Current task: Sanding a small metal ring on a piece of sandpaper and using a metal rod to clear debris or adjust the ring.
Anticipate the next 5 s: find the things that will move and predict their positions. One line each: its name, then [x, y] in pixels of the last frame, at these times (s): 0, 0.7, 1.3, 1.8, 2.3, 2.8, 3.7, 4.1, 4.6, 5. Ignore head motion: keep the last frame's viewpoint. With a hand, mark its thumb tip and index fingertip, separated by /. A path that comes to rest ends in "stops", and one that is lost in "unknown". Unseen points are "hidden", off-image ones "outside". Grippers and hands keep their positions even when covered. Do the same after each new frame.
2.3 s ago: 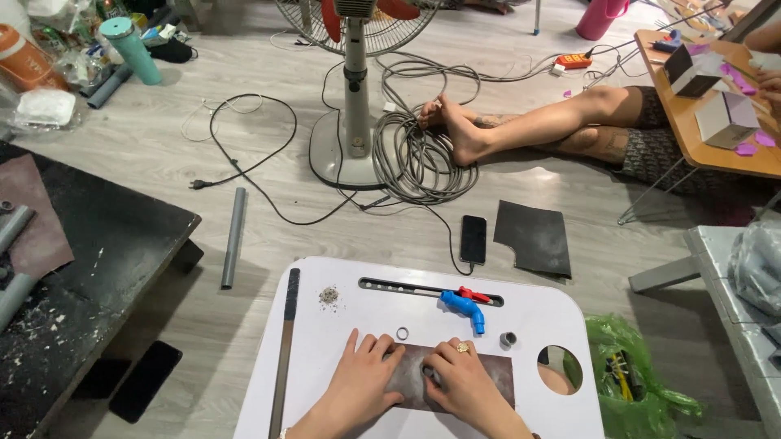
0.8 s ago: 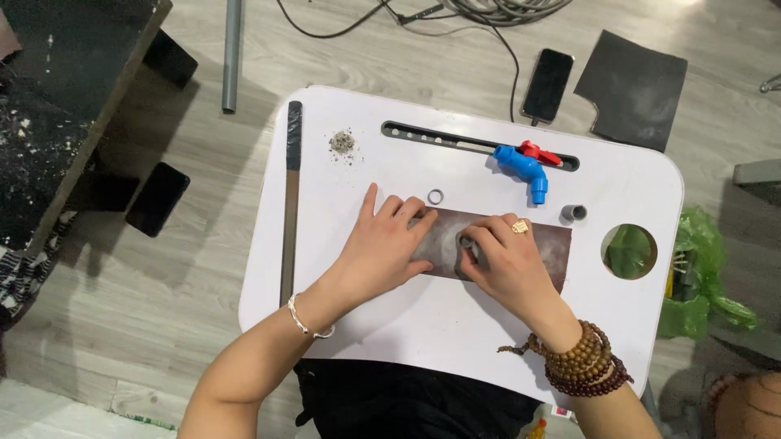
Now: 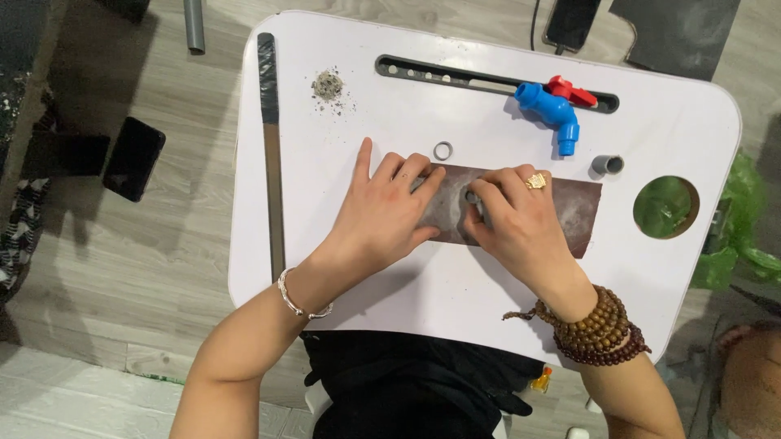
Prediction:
brown sandpaper sheet: [506, 211] [503, 212] [500, 213] [501, 215] [496, 218] [497, 221] [475, 230] [477, 233] [471, 236] [465, 243]
small grey ring: [472, 196] [467, 207] [488, 200] [454, 226] [496, 214] [482, 154] [491, 141] stops
small grey ring: [442, 151] [442, 151] [442, 151] [442, 151] [442, 151] [442, 151] [503, 175] stops
left hand: [431, 231]/[436, 171] [430, 234]/[435, 174] [429, 235]/[434, 175] [426, 246]/[436, 176] [430, 250]/[444, 179] [429, 237]/[432, 172] [410, 264]/[431, 185] [400, 262]/[422, 192] [397, 233]/[374, 166] [378, 220]/[366, 162]
right hand: [472, 200]/[470, 188] [466, 209]/[465, 196] [487, 204]/[488, 190] [456, 229]/[457, 217] [499, 223]/[493, 203] [482, 166]/[474, 142] [499, 185]/[498, 162] [522, 289]/[528, 207] [528, 280]/[542, 201] [571, 247]/[616, 195]

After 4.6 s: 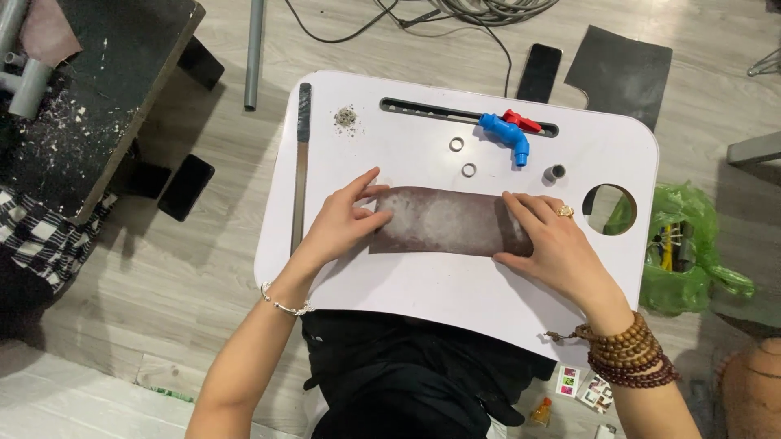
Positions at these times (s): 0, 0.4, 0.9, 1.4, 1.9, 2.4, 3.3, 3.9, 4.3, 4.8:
brown sandpaper sheet: [449, 222] [442, 223] [425, 210] [421, 184] [414, 146] [420, 141] [416, 125] [415, 132] [414, 124] [412, 123]
left hand: [389, 217]/[373, 170] [374, 205]/[367, 164] [359, 187]/[348, 145] [351, 171]/[339, 132] [352, 171]/[358, 156] [355, 179]/[366, 156] [352, 174]/[357, 154] [356, 180]/[360, 170] [354, 173]/[356, 159] [350, 177]/[355, 160]
right hand: [498, 259]/[504, 194] [525, 223]/[556, 182] [523, 233]/[536, 204] [496, 222]/[501, 205] [468, 206]/[469, 193] [463, 203]/[460, 190] [450, 197]/[449, 193] [450, 200]/[447, 204] [454, 193]/[454, 201] [451, 195]/[452, 209]

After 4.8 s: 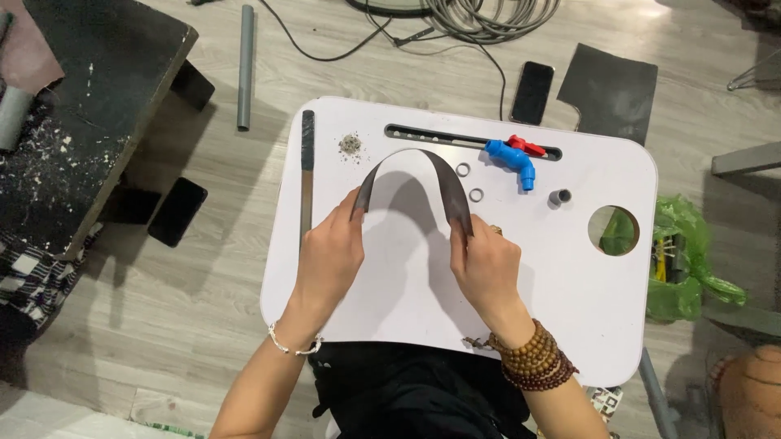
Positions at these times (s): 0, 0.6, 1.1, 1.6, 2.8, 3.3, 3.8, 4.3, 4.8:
brown sandpaper sheet: [419, 151] [419, 156] [419, 160] [456, 221] [539, 299] [536, 290] stops
metal blade with black taped handle: [306, 195] [306, 195] [306, 195] [306, 195] [318, 217] [350, 219] [391, 257] [390, 244] [370, 242]
left hand: [358, 207]/[361, 189] [359, 212]/[359, 197] [355, 215]/[356, 207] [386, 266]/[381, 282] [300, 176]/[286, 156] [332, 199]/[337, 180] [408, 235]/[417, 220] [403, 215]/[412, 194] [378, 196]/[379, 176]
right hand: [457, 220]/[458, 235] [456, 220]/[459, 244] [453, 221]/[455, 247] [514, 262]/[521, 297] [614, 299]/[621, 281] outside [621, 385]/[563, 382] [571, 302]/[564, 285] [548, 292]/[539, 274]

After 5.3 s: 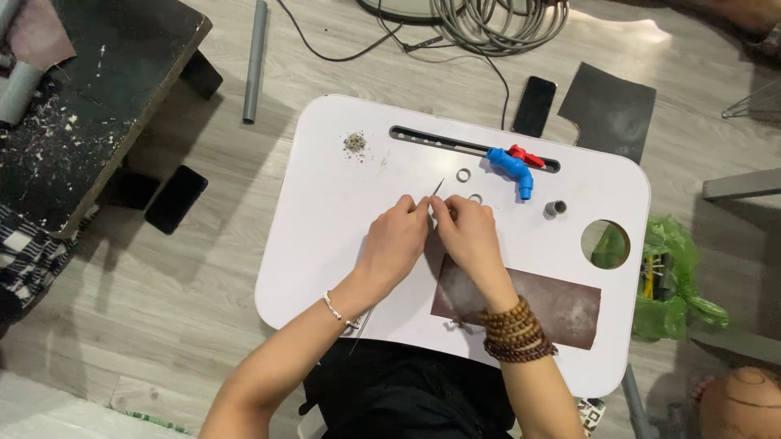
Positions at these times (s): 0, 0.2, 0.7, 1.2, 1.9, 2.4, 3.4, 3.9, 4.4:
metal blade with black taped handle: [397, 263] [396, 266] [390, 243] [420, 254] [439, 258] [430, 240] [419, 233] [441, 244] [405, 234]
left hand: [420, 218]/[422, 199] [417, 226]/[417, 209] [355, 229]/[355, 212] [353, 232]/[355, 218] [354, 230]/[357, 217] [352, 230]/[357, 217] [351, 229]/[356, 214] [354, 233]/[359, 215] [359, 236]/[363, 215]
right hand: [437, 197]/[438, 216] [433, 189]/[431, 204] [410, 171]/[410, 192] [442, 177]/[444, 195] [464, 179]/[464, 197] [457, 165]/[457, 183] [438, 156]/[440, 174] [455, 168]/[461, 187] [415, 159]/[419, 175]

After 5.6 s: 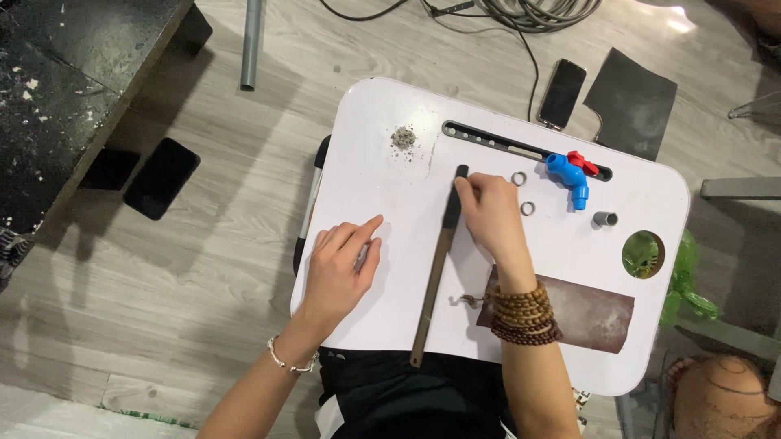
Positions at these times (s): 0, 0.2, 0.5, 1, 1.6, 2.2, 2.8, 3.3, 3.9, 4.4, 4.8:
metal blade with black taped handle: [439, 265] [417, 258] [463, 264] [453, 268] [421, 259] [440, 273] [452, 263] [451, 265] [411, 243] [415, 234] [449, 252]
left hand: [378, 239]/[384, 218] [375, 239]/[381, 218] [375, 237]/[380, 218] [372, 238]/[378, 217] [363, 234]/[370, 215] stops
right hand: [462, 180]/[460, 201] [439, 171]/[435, 191] [492, 183]/[489, 202] [499, 181]/[492, 202] [467, 177]/[458, 195] [476, 188]/[468, 208] [487, 183]/[480, 202] [487, 183]/[480, 205] [433, 154]/[431, 178] [435, 147]/[437, 175] [471, 167]/[471, 196]

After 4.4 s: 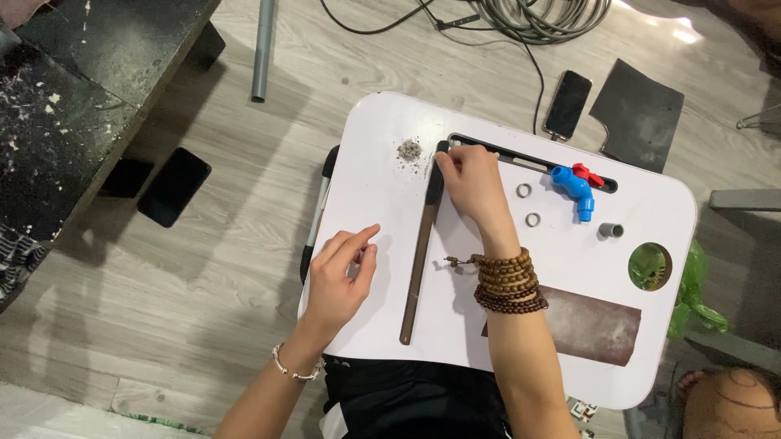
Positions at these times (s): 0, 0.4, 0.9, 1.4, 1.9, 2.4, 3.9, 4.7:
metal blade with black taped handle: [423, 241] [457, 259] [433, 257] [413, 261] [404, 271] [406, 244] [332, 191] [312, 169]
left hand: [373, 244]/[381, 227] [372, 243]/[379, 226] [370, 243]/[377, 224] [370, 243]/[376, 225] [370, 242]/[377, 225] [409, 240]/[417, 223] [382, 191]/[385, 191] [364, 192]/[362, 192]
right hand: [443, 156]/[445, 183] [479, 175]/[479, 204] [456, 178]/[455, 198] [439, 178]/[434, 200] [442, 197]/[434, 219] [437, 219]/[428, 239] [423, 195]/[416, 193] [393, 204]/[385, 198]

